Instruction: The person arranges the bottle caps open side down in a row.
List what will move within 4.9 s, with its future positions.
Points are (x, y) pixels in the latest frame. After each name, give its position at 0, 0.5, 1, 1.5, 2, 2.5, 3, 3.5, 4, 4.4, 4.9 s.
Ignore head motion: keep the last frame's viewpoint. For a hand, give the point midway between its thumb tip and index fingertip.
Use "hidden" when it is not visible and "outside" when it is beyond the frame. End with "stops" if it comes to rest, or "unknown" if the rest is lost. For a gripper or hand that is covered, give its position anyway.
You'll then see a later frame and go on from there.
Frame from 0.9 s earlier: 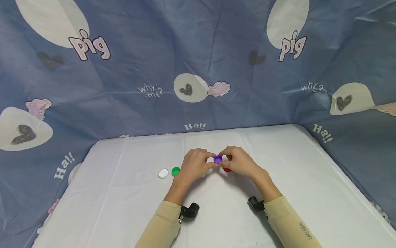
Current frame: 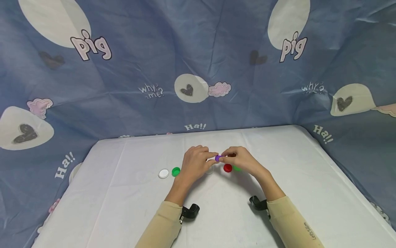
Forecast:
purple bottle cap: (218, 158) (217, 155) (218, 157) (220, 157) (219, 159) (217, 156) (217, 157) (217, 159) (218, 163) (219, 167) (219, 168)
left hand: (214, 158) (212, 157) (213, 160) (216, 158) (216, 160) (213, 157) (213, 158) (213, 161) (214, 165) (215, 168) (215, 169)
right hand: (215, 159) (215, 157) (217, 157) (219, 157) (220, 159) (216, 157) (215, 158) (215, 160) (217, 164) (217, 168) (217, 170)

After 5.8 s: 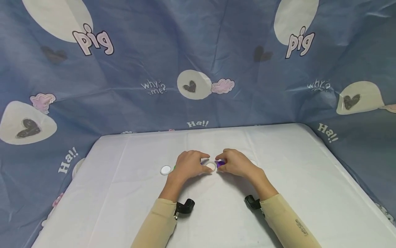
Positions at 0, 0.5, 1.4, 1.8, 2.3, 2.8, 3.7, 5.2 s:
white bottle cap: (211, 167) (210, 166) (209, 161) (209, 158) (210, 158) (208, 154) (210, 158) (212, 159)
left hand: (207, 164) (205, 167) (203, 162) (204, 159) (205, 158) (202, 155) (203, 160) (207, 160)
right hand: (212, 165) (209, 167) (206, 161) (208, 160) (209, 159) (207, 156) (209, 157) (212, 160)

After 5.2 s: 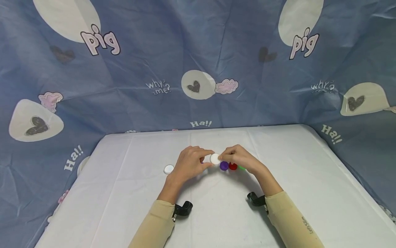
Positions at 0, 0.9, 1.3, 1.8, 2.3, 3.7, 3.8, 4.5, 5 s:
white bottle cap: (215, 158) (211, 155) (212, 156) (211, 158) (213, 161) (212, 165) stops
left hand: (210, 160) (207, 158) (207, 158) (207, 160) (208, 162) (208, 165) (207, 165) (199, 165) (196, 168)
right hand: (215, 160) (211, 156) (211, 157) (210, 159) (211, 161) (212, 166) (211, 165) (204, 163) (198, 168)

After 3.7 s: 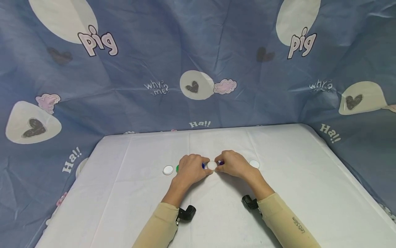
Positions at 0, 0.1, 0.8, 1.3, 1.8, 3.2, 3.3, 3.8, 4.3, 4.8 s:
dark blue bottle cap: (203, 166) (203, 166) (203, 166) (196, 168) (195, 166) (196, 161) (196, 161) (196, 160) stops
left hand: (207, 166) (207, 166) (198, 165) (195, 168) (195, 168) (196, 160) stops
right hand: (211, 167) (211, 165) (203, 164) (197, 169) (197, 166) (198, 161) (198, 160) stops

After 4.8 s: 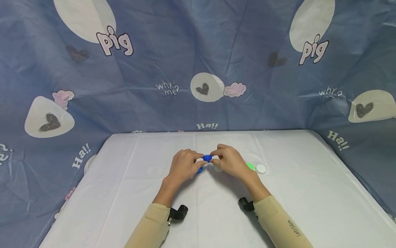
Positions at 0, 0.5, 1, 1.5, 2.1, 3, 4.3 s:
dark blue bottle cap: (207, 158) (208, 160) (211, 161) (210, 162) (208, 159) (207, 160) (207, 167)
left hand: (202, 159) (203, 161) (206, 161) (206, 163) (205, 160) (204, 161) (203, 168)
right hand: (205, 159) (207, 161) (210, 162) (211, 163) (207, 160) (205, 161) (205, 168)

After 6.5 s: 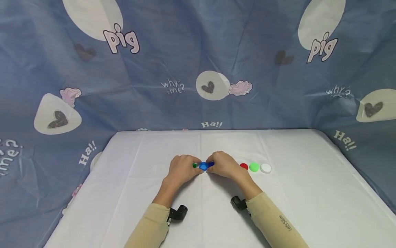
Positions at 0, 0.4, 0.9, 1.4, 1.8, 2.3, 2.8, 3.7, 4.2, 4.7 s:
light blue bottle cap: (203, 166) (203, 166) (201, 159) (202, 158) (202, 157) (202, 156) (201, 153) (204, 156) stops
left hand: (198, 166) (198, 166) (196, 161) (197, 159) (197, 157) (197, 156) (195, 155) (199, 157) stops
right hand: (202, 168) (201, 166) (198, 160) (198, 159) (199, 157) (198, 157) (199, 155) (203, 157) (204, 159) (201, 160)

